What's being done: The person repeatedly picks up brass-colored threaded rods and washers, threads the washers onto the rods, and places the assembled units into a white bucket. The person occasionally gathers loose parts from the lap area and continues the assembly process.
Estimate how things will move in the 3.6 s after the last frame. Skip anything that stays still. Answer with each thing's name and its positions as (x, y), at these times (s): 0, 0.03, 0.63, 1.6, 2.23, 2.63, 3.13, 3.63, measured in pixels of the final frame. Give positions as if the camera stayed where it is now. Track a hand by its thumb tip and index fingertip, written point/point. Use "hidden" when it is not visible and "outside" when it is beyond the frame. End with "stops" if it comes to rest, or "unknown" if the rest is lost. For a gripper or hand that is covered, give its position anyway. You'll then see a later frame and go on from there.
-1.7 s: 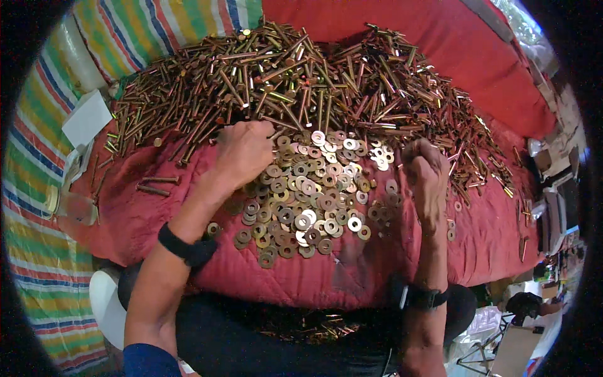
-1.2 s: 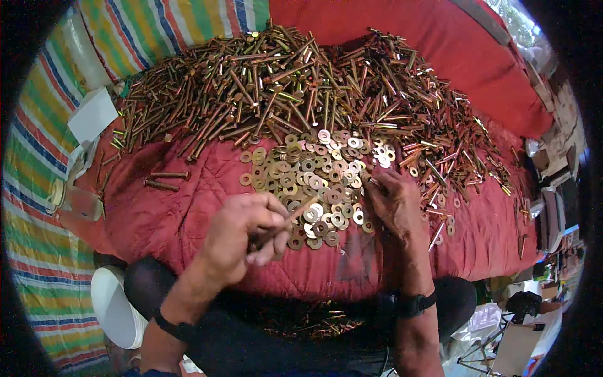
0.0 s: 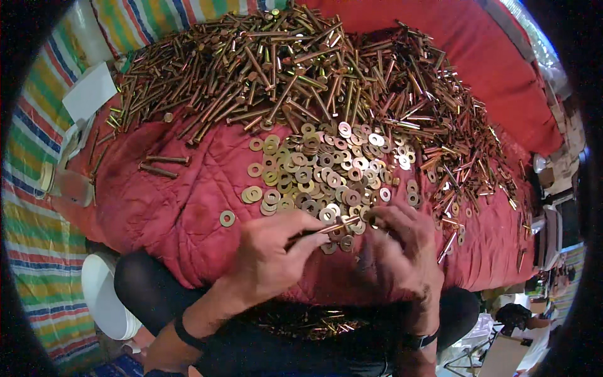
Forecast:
long brass bolt: (325, 230) (323, 230) (304, 259) (322, 251) (310, 263) (320, 256) (320, 248) (330, 258)
flat brass washer: (366, 215) (366, 215) (330, 253) hidden hidden hidden hidden hidden
small brass nut: hidden hidden hidden hidden (348, 257) (353, 252) (348, 243) (355, 255)
left hand: (320, 237)/(324, 228) (319, 237)/(322, 229) (301, 219)/(323, 237) (323, 251)/(324, 251) (315, 250)/(314, 263) (325, 263)/(322, 257) (322, 256)/(319, 248) (326, 258)/(325, 258)
right hand: (367, 243)/(367, 224) (372, 238)/(370, 218) (357, 276)/(343, 247) (395, 189)/(395, 181) (354, 269)/(350, 249) (351, 259)/(355, 239) (367, 242)/(368, 242) (356, 254)/(368, 253)

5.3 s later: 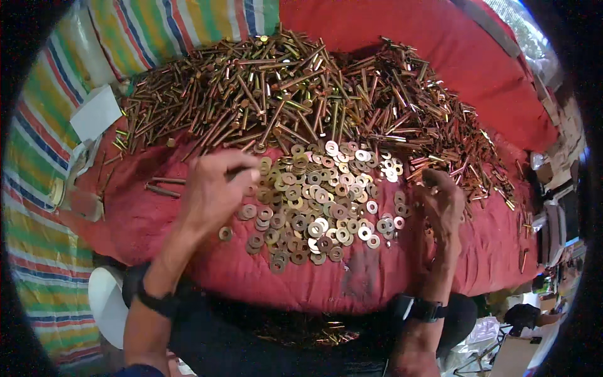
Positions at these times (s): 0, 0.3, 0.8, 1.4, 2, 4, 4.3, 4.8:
long brass bolt: hidden hidden hidden (327, 238) (322, 232) (317, 234) (321, 246) (323, 253)
flat brass washer: hidden hidden hidden (371, 189) (339, 211) (306, 239) (308, 248) (308, 255)
left hand: (254, 173)/(254, 161) (275, 149)/(293, 135) (291, 145)/(293, 140) (310, 251)/(319, 234) (310, 243)/(315, 237) (298, 245)/(302, 238) (300, 253)/(303, 249) (299, 259)/(301, 257)
right hand: (419, 187)/(427, 170) (412, 184)/(408, 168) (403, 194)/(400, 188) (381, 200)/(377, 188) (354, 222)/(353, 208) (356, 233)/(360, 216) (359, 243)/(359, 225) (354, 257)/(356, 239)

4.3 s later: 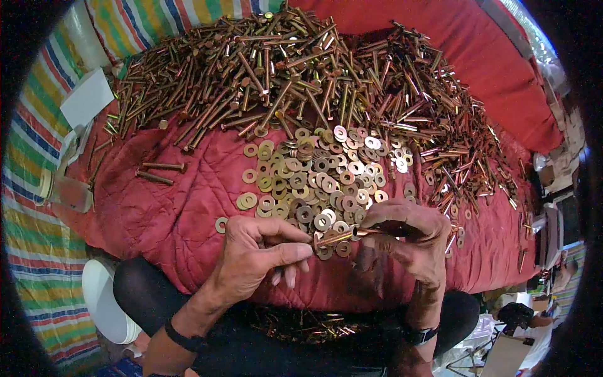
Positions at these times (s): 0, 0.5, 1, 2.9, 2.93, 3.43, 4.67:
long brass bolt: (329, 240) (331, 249) (317, 261) (324, 261) (324, 261) (323, 251) (325, 256)
left hand: (306, 249)/(309, 244) (304, 255)/(307, 253) (308, 254)/(315, 254) (311, 264)/(309, 263) (311, 264)/(309, 263) (311, 256)/(313, 252) (316, 262)/(316, 255)
right hand: (370, 239)/(371, 219) (364, 253)/(367, 235) (343, 275)/(333, 251) (343, 268)/(347, 249) (344, 265)/(347, 247) (351, 245)/(356, 243) (368, 235)/(364, 253)

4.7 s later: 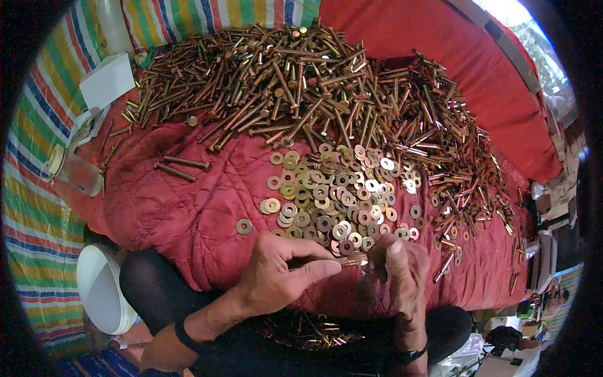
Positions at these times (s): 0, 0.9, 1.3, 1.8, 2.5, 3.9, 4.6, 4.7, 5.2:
long brass bolt: hidden hidden hidden hidden hidden (327, 223) (346, 232) (345, 233) (361, 248)
flat brass washer: hidden hidden hidden hidden hidden (370, 200) (363, 223) (362, 224) (376, 245)
left hand: (335, 267)/(333, 261) (331, 264)/(332, 267) (332, 268)/(333, 270) (330, 264)/(332, 269) (304, 211)/(304, 202) (321, 215)/(324, 223) (333, 242)/(339, 229) (332, 243)/(339, 229) (350, 256)/(352, 246)
right hand: (384, 244)/(375, 262) (354, 276)/(361, 251) (354, 271)/(363, 245) (351, 271)/(365, 252) (430, 169)/(432, 156) (379, 203)/(381, 199) (362, 238)/(367, 224) (362, 237)/(367, 225) (441, 194)/(424, 209)

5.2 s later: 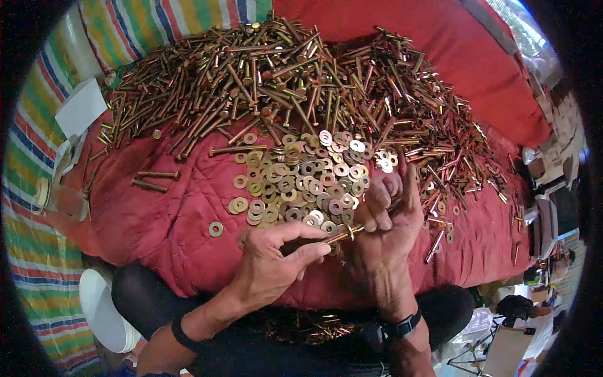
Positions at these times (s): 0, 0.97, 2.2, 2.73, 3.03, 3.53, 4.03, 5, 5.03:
long brass bolt: (335, 238) (315, 238) (310, 229) (304, 223) (305, 224) (304, 222) (298, 241) (307, 229) (308, 229)
small brass nut: hidden hidden hidden (337, 207) (329, 217) (326, 225) (324, 234) (324, 224) (325, 224)
left hand: (324, 246)/(326, 236) (316, 247)/(323, 233) (298, 230)/(302, 235) (293, 223)/(299, 234) (290, 222)/(296, 236) (289, 225)/(294, 235) (292, 232)/(295, 245) (295, 235)/(297, 235) (295, 236)/(297, 236)
right hand: (417, 170)/(399, 188) (375, 168)/(372, 160) (372, 182)/(362, 176) (340, 211)/(333, 200) (333, 217)/(324, 208) (340, 217)/(337, 202) (327, 248)/(324, 225) (328, 237)/(333, 207) (325, 238)/(330, 209)

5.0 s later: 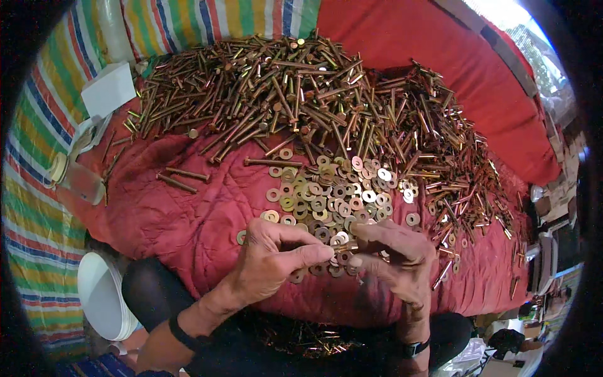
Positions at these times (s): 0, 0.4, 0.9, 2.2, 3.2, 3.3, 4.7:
left hand: (326, 253)/(325, 253) (330, 257)/(330, 258) (330, 257)/(330, 260) (271, 287)/(274, 268) (138, 239)/(136, 208) (138, 239)/(136, 208) (145, 233)/(146, 204)
right hand: (352, 258)/(360, 232) (373, 236)/(371, 252) (353, 254)/(363, 243) (365, 272)/(371, 275) (460, 320)/(470, 303) (460, 321)/(470, 304) (466, 321)/(479, 304)

